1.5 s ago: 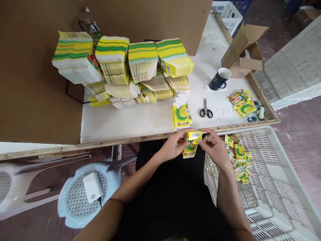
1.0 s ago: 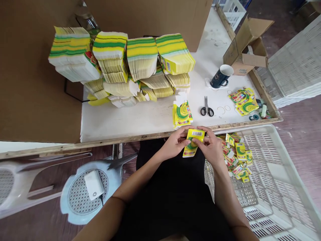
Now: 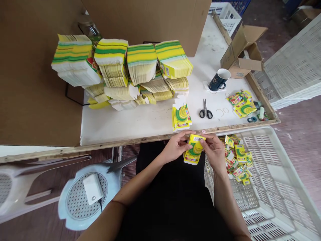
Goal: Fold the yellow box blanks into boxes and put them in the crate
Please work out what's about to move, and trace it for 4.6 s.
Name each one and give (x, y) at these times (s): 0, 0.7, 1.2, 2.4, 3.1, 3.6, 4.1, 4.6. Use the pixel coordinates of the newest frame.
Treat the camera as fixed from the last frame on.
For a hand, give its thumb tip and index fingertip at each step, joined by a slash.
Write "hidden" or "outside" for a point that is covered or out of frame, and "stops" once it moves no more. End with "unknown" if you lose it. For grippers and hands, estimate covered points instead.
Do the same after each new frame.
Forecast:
yellow carton box: (194, 149) (216, 141) hidden hidden hidden hidden hidden hidden
yellow carton box: (182, 114) (182, 114) (183, 117) (189, 133) (194, 146) (193, 142) (195, 145) hidden
left hand: (197, 146)/(196, 134) (198, 143)/(195, 125) (186, 133)/(188, 129) (188, 132)/(189, 129) (194, 146)/(192, 134) (193, 143)/(195, 130) (198, 146)/(197, 132) (186, 131)/(192, 127)
right hand: (200, 139)/(200, 135) (229, 135)/(230, 133) (205, 131)/(203, 130) (193, 136)/(194, 138) (201, 138)/(197, 139) (200, 138)/(196, 130) (200, 136)/(198, 131) (212, 131)/(212, 130)

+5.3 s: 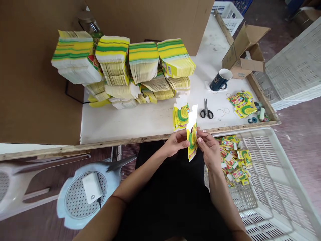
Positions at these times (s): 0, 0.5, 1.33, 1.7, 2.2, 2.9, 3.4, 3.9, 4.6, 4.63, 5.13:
yellow carton box: (192, 135) (194, 133) (197, 147) (196, 145) (196, 145) (243, 136) hidden hidden hidden hidden hidden
yellow carton box: (182, 114) (182, 114) (182, 114) (182, 114) (182, 114) (182, 114) (203, 125) (190, 137) (195, 134) (195, 134) (198, 147)
left hand: (192, 144)/(199, 134) (194, 136)/(189, 124) (196, 148)/(196, 131) (196, 147)/(200, 133) (198, 146)/(200, 132) (191, 134)/(192, 118) (194, 147)/(200, 140) (191, 142)/(197, 137) (194, 140)/(187, 123) (194, 140)/(188, 124) (197, 148)/(194, 129)
right hand: (197, 137)/(197, 133) (197, 136)/(199, 134) (209, 136)/(203, 131) (198, 141)/(199, 134) (197, 141)/(202, 133) (231, 139)/(239, 133) (205, 132)/(208, 130) (197, 140)/(196, 138) (195, 140)/(204, 128) (196, 140)/(203, 128) (203, 139)/(200, 139)

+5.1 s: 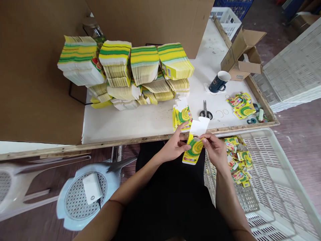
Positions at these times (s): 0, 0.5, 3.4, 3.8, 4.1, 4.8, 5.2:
yellow carton box: (183, 114) (183, 114) (196, 119) (191, 124) (193, 124) (196, 129) (199, 142)
left hand: (195, 147)/(193, 129) (194, 144)/(198, 132) (177, 126)/(178, 118) (182, 127)/(186, 121) (182, 134)/(190, 129) (190, 140)/(183, 123) (191, 148)/(187, 131)
right hand: (201, 138)/(199, 138) (197, 141)/(200, 132) (197, 129)/(199, 126) (192, 134)/(193, 131) (192, 134)/(191, 131) (192, 137)/(197, 125) (198, 139)/(194, 140)

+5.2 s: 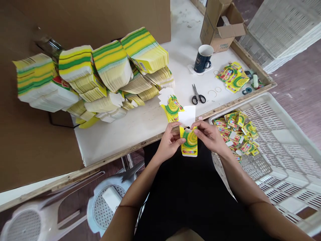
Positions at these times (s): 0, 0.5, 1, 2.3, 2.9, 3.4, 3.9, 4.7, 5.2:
yellow carton box: (172, 106) (172, 106) (172, 106) (183, 124) (184, 135) (185, 128) (189, 133) (192, 138) (197, 137)
left hand: (189, 141)/(181, 124) (191, 139)/(189, 126) (195, 138)/(191, 124) (180, 129)/(189, 125) (181, 129)/(192, 127) (185, 126)/(187, 126) (190, 137)/(186, 122) (192, 137)/(191, 123) (198, 137)/(196, 123)
right hand: (194, 130)/(191, 131) (191, 135)/(190, 124) (195, 127)/(191, 121) (191, 128)/(190, 126) (189, 130)/(186, 121) (189, 128)/(189, 128) (196, 128)/(193, 119) (192, 130)/(192, 122) (199, 125)/(195, 122)

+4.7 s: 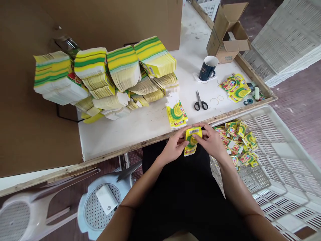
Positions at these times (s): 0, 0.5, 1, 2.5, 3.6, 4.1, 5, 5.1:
yellow carton box: (177, 111) (177, 111) (179, 112) (188, 138) (190, 138) (191, 140) (228, 139) (228, 139)
yellow carton box: hidden hidden hidden (175, 111) (175, 111) (175, 111) (188, 121) (190, 117)
left hand: (192, 141)/(192, 127) (198, 142)/(196, 128) (181, 129)/(185, 123) (187, 140)/(185, 126) (190, 139)/(188, 124) (191, 140)/(189, 124) (184, 136)/(193, 130) (187, 140)/(195, 132)
right hand: (192, 134)/(192, 127) (199, 130)/(196, 126) (205, 124)/(202, 126) (193, 133)/(191, 127) (190, 132)/(193, 128) (191, 133)/(193, 126) (196, 124)/(195, 124) (193, 124)/(196, 122)

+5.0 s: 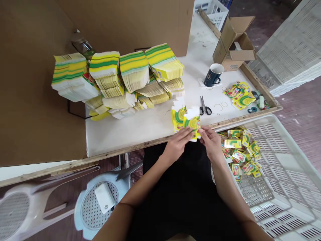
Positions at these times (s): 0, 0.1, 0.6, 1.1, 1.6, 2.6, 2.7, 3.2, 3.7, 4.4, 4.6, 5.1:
yellow carton box: (192, 125) (194, 121) (186, 131) (188, 131) (191, 133) (193, 141) (194, 141) (194, 141) (196, 142) hidden hidden hidden
yellow carton box: (179, 116) (179, 116) (179, 116) (179, 116) (179, 116) (179, 116) (179, 116) (179, 116) (179, 116) (183, 117) (191, 119) (185, 128)
left hand: (187, 139)/(196, 134) (189, 143)/(198, 136) (185, 140)/(192, 131) (186, 133)/(188, 135) (190, 138)/(183, 122) (193, 142)/(193, 130) (193, 142)/(194, 131) (194, 141)/(195, 128) (198, 141)/(196, 129) (184, 133)/(190, 128) (191, 141)/(194, 129) (187, 136)/(192, 130)
right hand: (200, 128)/(198, 128) (197, 128)/(199, 127) (191, 134)/(191, 131) (192, 133)/(193, 135) (195, 135)/(199, 122) (195, 140)/(195, 131) (195, 139)/(195, 130) (195, 136)/(196, 126) (201, 133)/(199, 126) (197, 126)/(195, 128) (197, 127)/(196, 127) (193, 133)/(193, 132)

